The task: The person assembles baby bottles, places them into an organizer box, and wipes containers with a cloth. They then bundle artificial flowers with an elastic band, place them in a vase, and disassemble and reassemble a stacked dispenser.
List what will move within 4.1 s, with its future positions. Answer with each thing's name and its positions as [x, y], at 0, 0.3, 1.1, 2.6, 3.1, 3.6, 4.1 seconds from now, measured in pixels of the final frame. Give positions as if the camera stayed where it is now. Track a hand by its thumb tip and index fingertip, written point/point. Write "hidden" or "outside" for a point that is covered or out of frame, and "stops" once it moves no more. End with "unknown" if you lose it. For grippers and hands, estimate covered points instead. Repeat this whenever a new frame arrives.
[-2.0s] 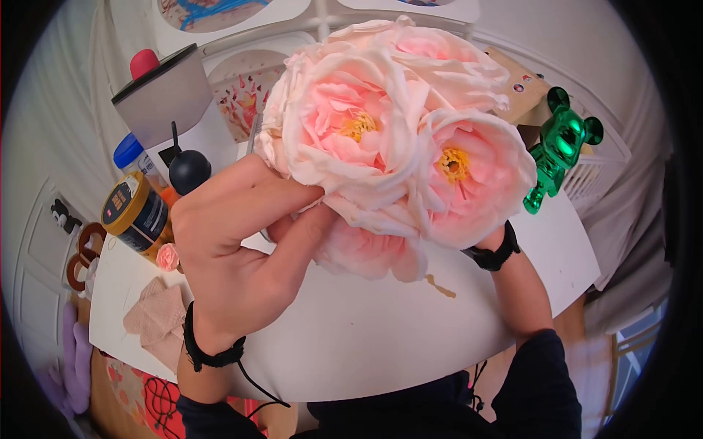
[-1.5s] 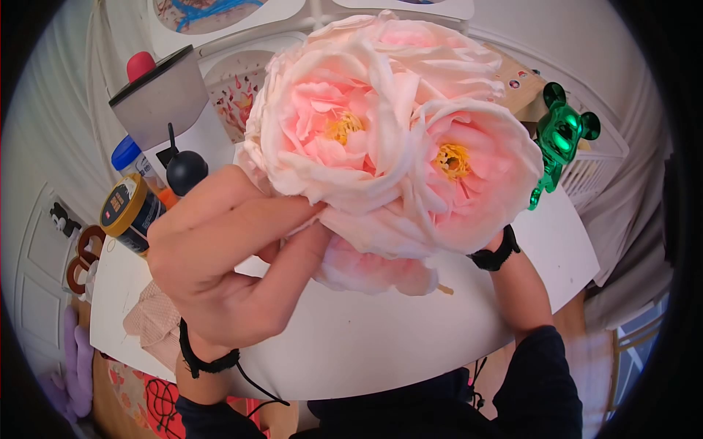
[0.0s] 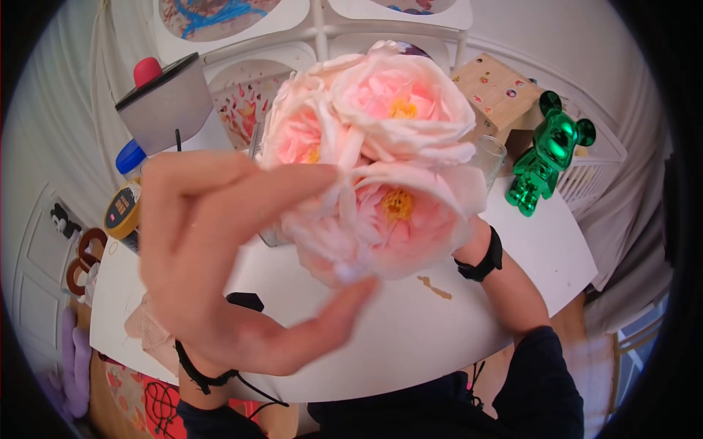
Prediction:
pink artificial flower bouquet: [373, 159] [368, 165] [367, 170] [410, 205] [412, 206] [438, 193] [572, 69]
left hand: [333, 266]/[304, 180] [366, 256]/[334, 188] [386, 277]/[378, 229] [410, 306]/[395, 134] [376, 300]/[335, 112] [372, 304]/[323, 117] [289, 212]/[268, 128]
right hand: [374, 211]/[372, 177] [372, 202]/[372, 173] [372, 199]/[380, 175] [424, 237]/[413, 209] [436, 205]/[415, 183] [512, 200]/[477, 189] [536, 73]/[535, 99]

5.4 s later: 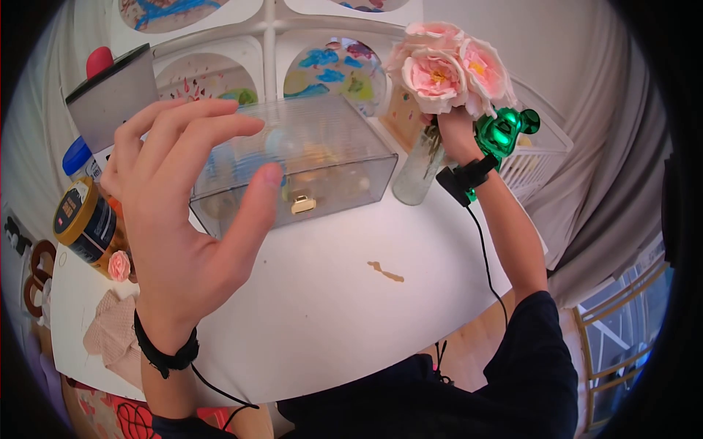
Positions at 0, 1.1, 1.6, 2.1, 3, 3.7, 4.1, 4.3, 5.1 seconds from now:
pink artificial flower bouquet: [448, 75] [463, 71] [458, 73] [452, 71] [447, 71] [452, 86] [464, 105] [454, 112] [442, 124]
clear glass vase: [418, 168] [418, 168] [418, 168] [418, 168] [418, 168] [418, 168] [418, 168] [418, 168] [424, 190]
left hand: [245, 174]/[244, 130] [268, 196]/[272, 160] [278, 201]/[280, 166] [281, 204]/[283, 171] [288, 205]/[288, 174] [287, 203]/[288, 174] [289, 202]/[288, 173] [291, 205]/[293, 177] [282, 201]/[284, 172]
right hand: [428, 98]/[424, 106] [443, 101]/[443, 90] [440, 108]/[440, 97] [431, 94]/[435, 99] [427, 100]/[429, 97] [428, 119]/[426, 116] [437, 137]/[436, 129] [432, 138]/[431, 129] [424, 145]/[428, 129]

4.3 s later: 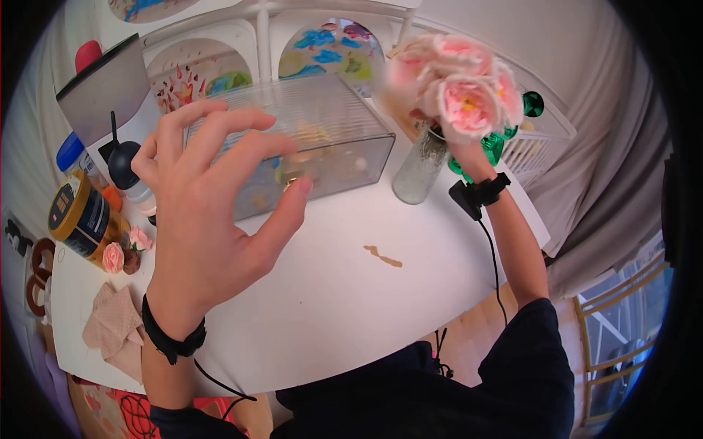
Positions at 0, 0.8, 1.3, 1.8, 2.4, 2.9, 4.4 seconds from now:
pink artificial flower bouquet: [454, 90] [440, 102] [425, 77] stops
clear glass vase: [421, 167] [416, 171] [403, 146] [405, 143] [404, 142] hidden [408, 139]
stacked dispenser with black domed loop lid: [132, 177] [132, 177] [132, 177] [132, 177] [137, 197] [64, 365] [359, 219]
pinkish-beige cloth: [114, 326] [114, 326] [114, 326] [114, 326] [114, 326] hidden [285, 275]
left hand: [275, 188]/[277, 157] [266, 184]/[267, 152] [164, 151]/[147, 121] [137, 149]/[101, 136] [151, 173]/[119, 158] [179, 213]/[125, 150] [266, 230]/[260, 217]
right hand: [431, 118]/[430, 108] [423, 124]/[427, 109] [412, 113]/[415, 101] [410, 111]/[412, 105] [404, 112]/[408, 103] [375, 177]/[391, 157] [338, 258]/[350, 162]

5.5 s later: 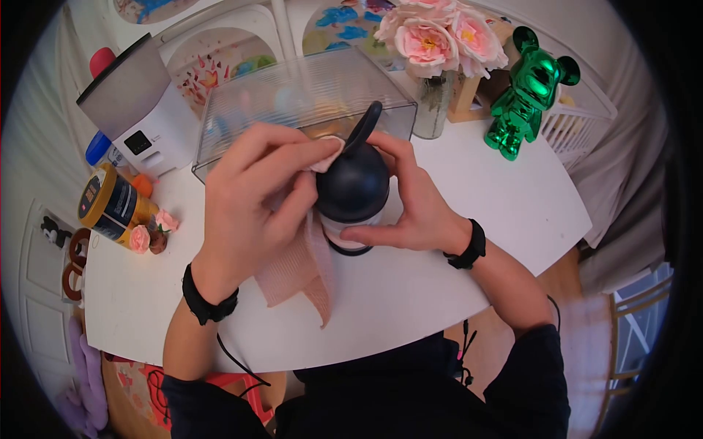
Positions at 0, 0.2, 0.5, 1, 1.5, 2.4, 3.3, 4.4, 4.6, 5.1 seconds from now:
pinkish-beige cloth: [297, 258] [306, 257] [298, 260] [302, 265] [310, 266] [316, 272] [300, 264] [291, 261] [296, 279] [302, 280]
left hand: [290, 176]/[320, 145] [287, 188]/[322, 170] [279, 187]/[324, 158] [279, 194]/[329, 170] [300, 185]/[333, 161] [314, 204]/[343, 186] [298, 184]/[319, 167] [288, 170]/[310, 156] [307, 180]/[333, 168] [306, 193]/[337, 181]

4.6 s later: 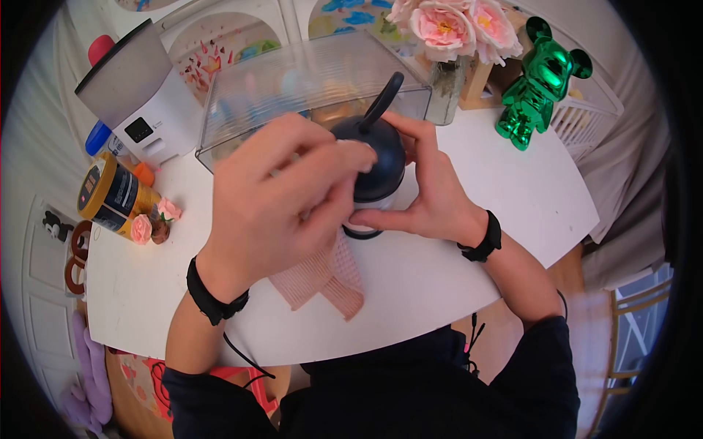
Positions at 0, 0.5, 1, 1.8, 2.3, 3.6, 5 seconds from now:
pinkish-beige cloth: [320, 272] [322, 273] [322, 266] [320, 259] [306, 247] [318, 268] [326, 289]
left hand: [323, 163]/[352, 149] [321, 177]/[356, 163] [313, 173]/[351, 163] [309, 166]/[340, 155] [320, 136]/[323, 115] [323, 183]/[341, 169] [347, 199]/[378, 191]
right hand: [357, 222]/[378, 108] [357, 222]/[378, 108] [356, 222]/[377, 108] [357, 221]/[377, 109] [378, 222]/[381, 112] [375, 217]/[384, 109] [363, 219]/[382, 109]

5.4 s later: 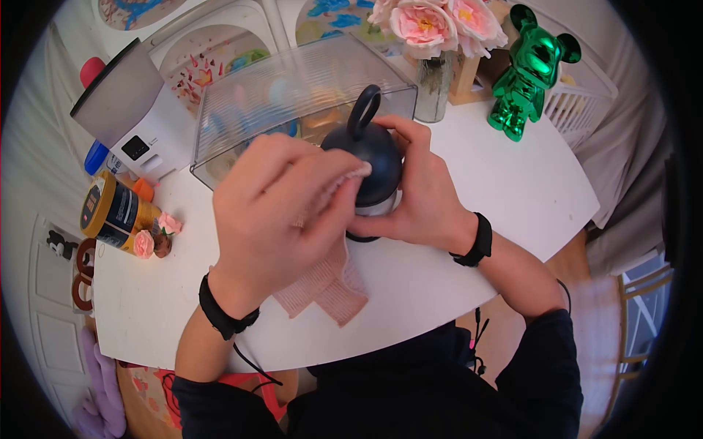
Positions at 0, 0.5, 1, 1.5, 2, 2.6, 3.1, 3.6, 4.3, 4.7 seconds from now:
stacked dispenser with black domed loop lid: [367, 176] [367, 183] [357, 173] [357, 176] [358, 182] [350, 187] [355, 169] [360, 189] stops
pinkish-beige cloth: [323, 277] [324, 266] [321, 298] [316, 279] [312, 259] [310, 266] [329, 291] [318, 273] [320, 280] [317, 280]
left hand: [334, 177]/[344, 160] [324, 169]/[329, 148] [344, 220]/[373, 207] [338, 192]/[353, 172] [308, 167]/[319, 146] [308, 161]/[316, 146] [341, 204]/[361, 189] [321, 168]/[331, 149] [331, 176]/[345, 154] [331, 179]/[347, 155]
right hand: [345, 218]/[375, 115] [355, 218]/[375, 121] [356, 219]/[366, 118] [351, 219]/[367, 119] [359, 221]/[376, 126] [358, 233]/[357, 126] [352, 215]/[390, 124] [353, 230]/[357, 130] [351, 238]/[374, 129] [352, 234]/[374, 130]

